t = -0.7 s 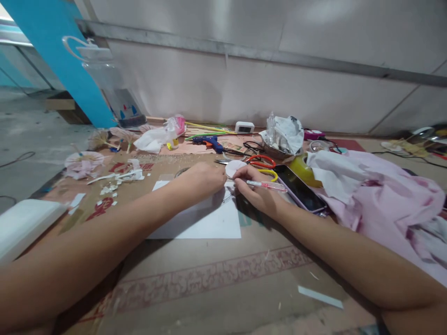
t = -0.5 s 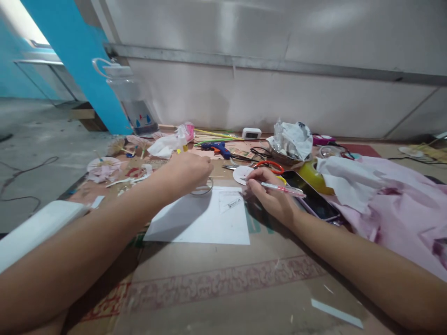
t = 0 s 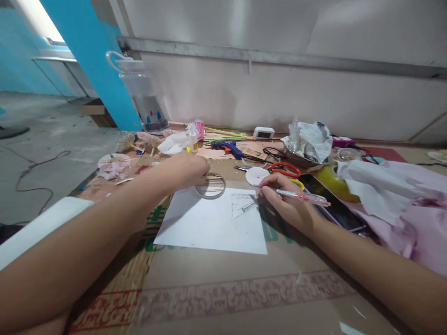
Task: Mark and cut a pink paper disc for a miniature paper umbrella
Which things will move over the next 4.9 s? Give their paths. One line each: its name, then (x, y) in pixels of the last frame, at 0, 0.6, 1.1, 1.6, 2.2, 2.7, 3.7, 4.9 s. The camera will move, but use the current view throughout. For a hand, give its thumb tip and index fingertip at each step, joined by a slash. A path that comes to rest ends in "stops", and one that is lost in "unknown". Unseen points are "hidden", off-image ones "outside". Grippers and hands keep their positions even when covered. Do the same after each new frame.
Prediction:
pink and clear pen: (300, 196) (299, 197) (300, 197) (287, 207) (273, 204) (282, 202) (279, 210) (275, 214)
left hand: (202, 176)/(198, 178) (206, 185)/(203, 191) (203, 182)/(199, 187) (237, 191)/(234, 192) (237, 215)/(241, 214) (232, 223)/(245, 212) (231, 224)/(246, 207) (236, 224)/(244, 210)
right hand: (264, 188)/(263, 188) (263, 189)/(261, 189) (262, 189)/(261, 189) (258, 190)/(254, 191) (254, 191)/(254, 193) (258, 187)/(252, 186) (252, 196)/(246, 194) (249, 203)/(242, 197)

